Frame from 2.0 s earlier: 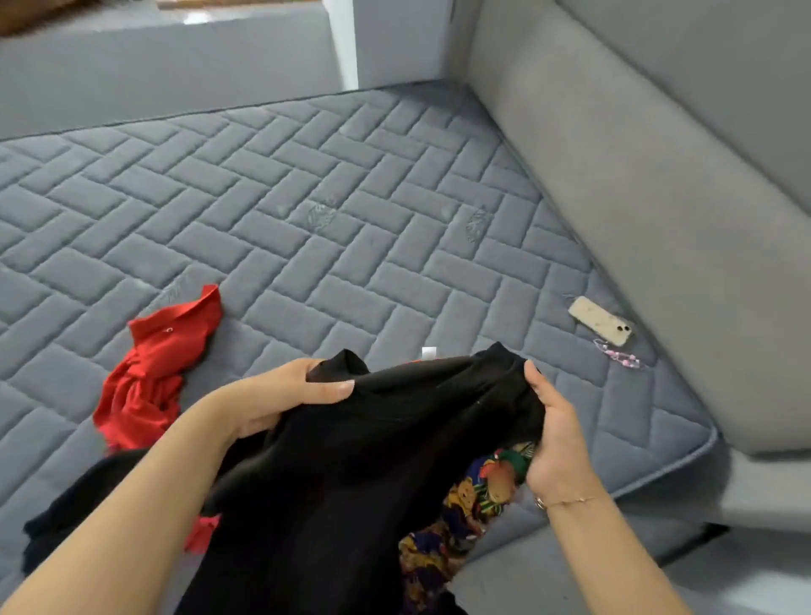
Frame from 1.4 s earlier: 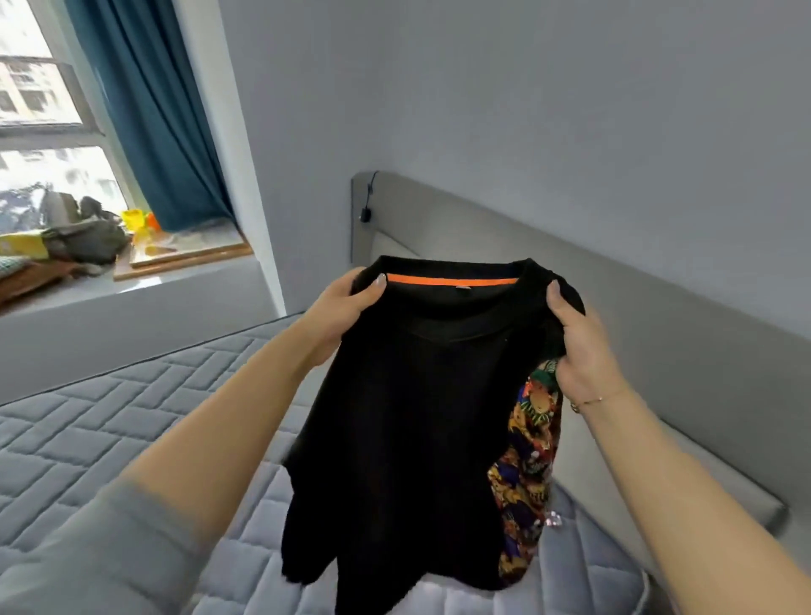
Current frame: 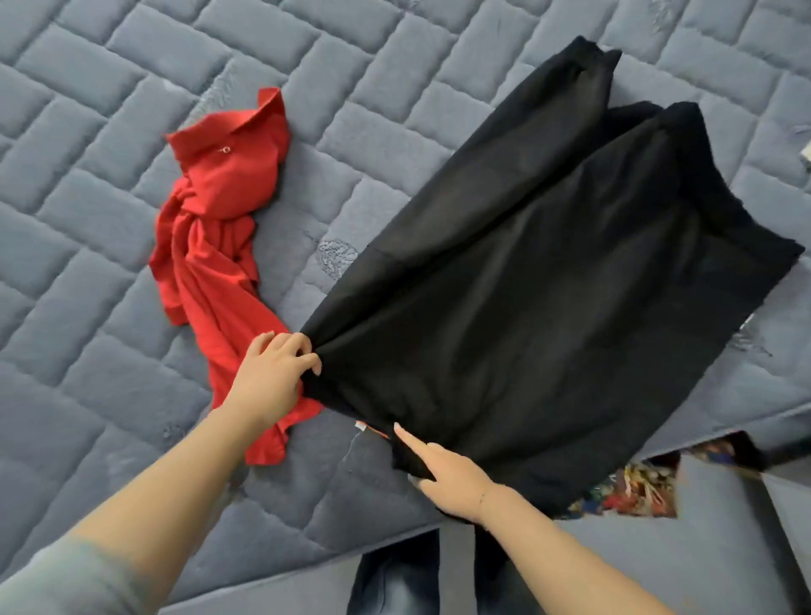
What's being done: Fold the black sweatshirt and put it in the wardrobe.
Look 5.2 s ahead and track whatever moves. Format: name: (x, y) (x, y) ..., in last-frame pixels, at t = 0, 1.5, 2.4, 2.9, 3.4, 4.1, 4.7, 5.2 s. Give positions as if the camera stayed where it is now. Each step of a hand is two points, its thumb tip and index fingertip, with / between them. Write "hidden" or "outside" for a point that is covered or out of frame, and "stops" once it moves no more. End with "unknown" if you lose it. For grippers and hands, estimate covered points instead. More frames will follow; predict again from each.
black sweatshirt with bear-print sleeve: (545, 311) (510, 294) (495, 252) (490, 247) (493, 275) (584, 275) (570, 284) (584, 315)
left hand: (283, 386)/(314, 376) (310, 187)/(321, 191) (424, 214)/(399, 182) (459, 245)/(426, 217) (596, 345)/(553, 303) (677, 385)/(678, 329) (620, 432)/(629, 442) (638, 499)/(626, 496)
right hand: (413, 478)/(395, 420) (546, 146)/(539, 146) (472, 193)/(459, 162) (566, 217)/(566, 186) (681, 320)/(670, 299) (782, 281)/(780, 295) (767, 315)/(742, 323) (799, 308)/(789, 311)

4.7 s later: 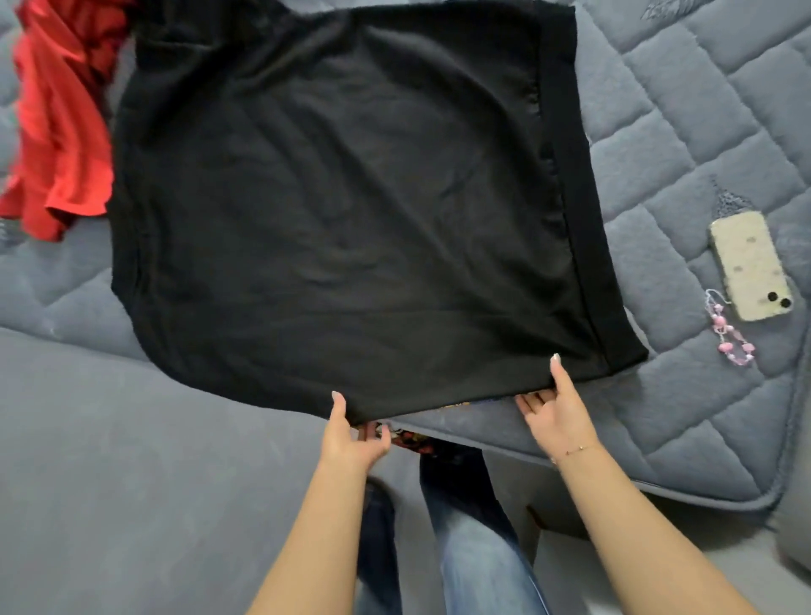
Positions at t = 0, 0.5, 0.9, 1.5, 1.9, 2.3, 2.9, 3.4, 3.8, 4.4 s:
black sweatshirt with bear-print sleeve: (355, 216) (336, 244) (344, 164) (351, 163) (337, 162) (311, 176) (257, 146) (284, 168) (303, 169) (303, 151)
left hand: (345, 382)/(361, 401) (306, 436)/(315, 435) (270, 264)/(260, 264) (438, 297)/(426, 258) (368, 297)/(378, 276) (249, 381)/(246, 383) (73, 141)/(100, 132) (143, 318)/(139, 317) (141, 318)/(130, 317) (175, 196)/(243, 217)
right hand: (546, 356)/(531, 357) (577, 363)/(573, 365) (607, 228)/(584, 233) (523, 292)/(528, 252) (494, 314)/(479, 293) (291, 377)/(309, 358) (255, 129)/(279, 121) (283, 338)/(275, 359) (311, 300)/(318, 319) (512, 191)/(493, 171)

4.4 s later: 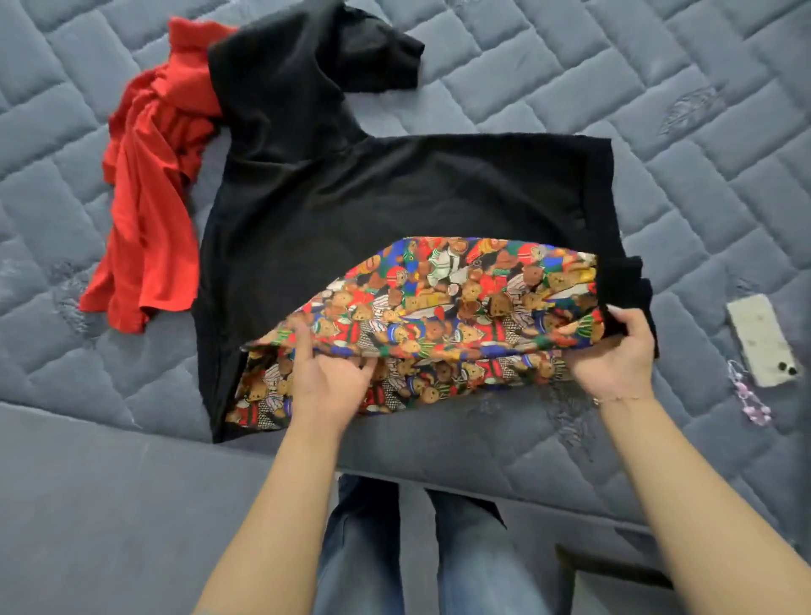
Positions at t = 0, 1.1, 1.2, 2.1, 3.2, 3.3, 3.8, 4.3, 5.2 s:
black sweatshirt with bear-print sleeve: (412, 266) (423, 286) (430, 309) (437, 322) (442, 350) (432, 349) (443, 351) (408, 338) (414, 371)
left hand: (306, 312)/(346, 316) (254, 406)/(270, 402) (249, 425)/(262, 422) (481, 314)/(480, 300) (472, 386)/(478, 372) (472, 384)/(476, 370) (389, 223)/(377, 208) (390, 176)/(391, 171) (282, 355)/(325, 298)
right hand: (599, 307)/(580, 288) (578, 383)/(583, 395) (578, 418)/(582, 429) (549, 323)/(546, 312) (618, 400)/(605, 382) (607, 394)/(590, 378) (506, 301)/(493, 287) (455, 237)/(454, 236) (499, 324)/(472, 308)

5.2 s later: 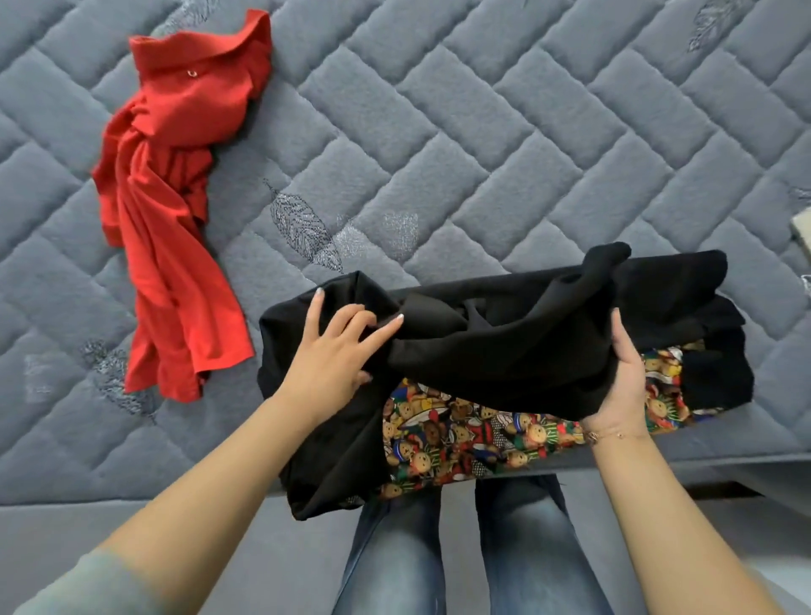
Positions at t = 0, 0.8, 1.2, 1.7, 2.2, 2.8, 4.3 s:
left hand: (361, 389)/(392, 319) (416, 364)/(385, 364) (411, 367)/(370, 355) (442, 387)/(436, 393) (455, 374)/(431, 370) (525, 382)/(490, 340) (496, 368)/(481, 320)
right hand: (604, 307)/(562, 295) (715, 353)/(691, 340) (631, 358)/(621, 354) (680, 326)/(674, 330) (681, 310)/(679, 325) (729, 345)/(729, 341) (652, 325)/(637, 301)

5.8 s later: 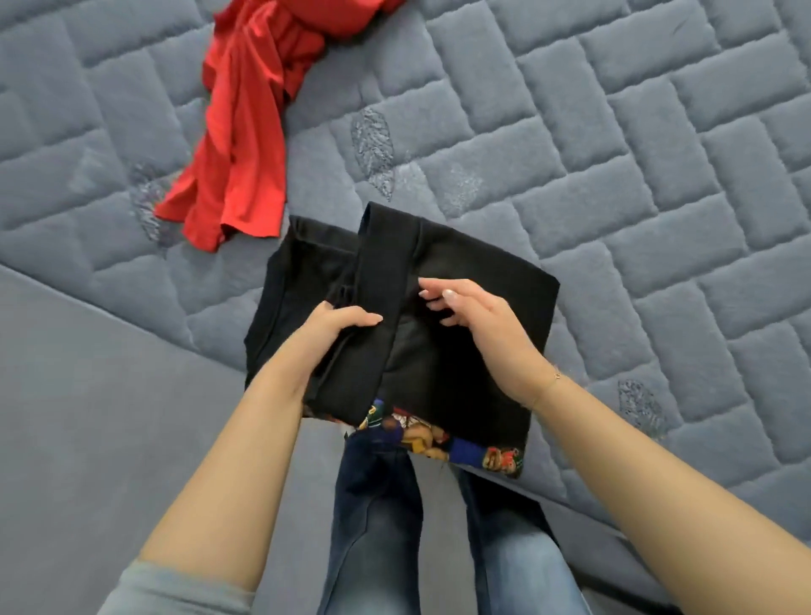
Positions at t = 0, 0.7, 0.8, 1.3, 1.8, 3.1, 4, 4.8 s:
black sweatshirt with bear-print sleeve: (418, 342) (379, 334) (376, 332) (432, 295) (595, 283) (592, 307) outside hidden
left hand: (384, 323)/(384, 310) (270, 361)/(270, 365) (269, 360)/(273, 359) (411, 324)/(418, 306) (532, 309)/(515, 286) (622, 252)/(573, 257) unknown
right hand: (441, 294)/(417, 288) (333, 324)/(346, 275) (326, 342)/(328, 301) (434, 369)/(432, 343) (742, 283)/(740, 283) (681, 305)/(662, 301) unknown

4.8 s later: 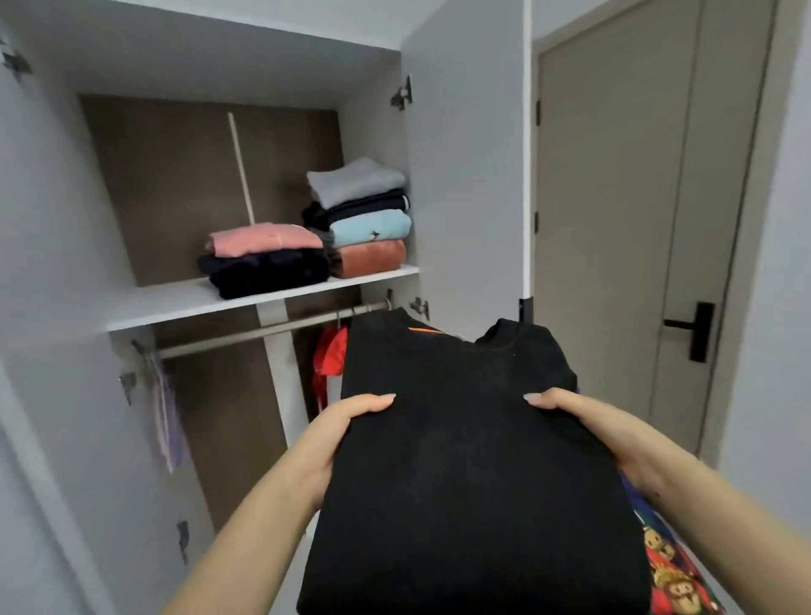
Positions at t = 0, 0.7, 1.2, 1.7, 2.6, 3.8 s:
black sweatshirt with bear-print sleeve: (469, 476) (237, 287) (180, 243) (167, 287) (205, 248) (205, 248)
folded pink garment: (264, 238) (264, 238) (264, 238) (260, 227) (258, 201) (192, 159)
left hand: (397, 410)/(410, 416) (174, 280)/(187, 285) (125, 235)/(116, 244) (138, 272)/(122, 272) (245, 205)/(235, 204) (135, 163)/(163, 141)
right hand: (528, 405)/(515, 418) (270, 263)/(263, 265) (189, 213)/(198, 210) (221, 233)/(219, 233) (281, 191)/(276, 188) (182, 134)/(146, 151)

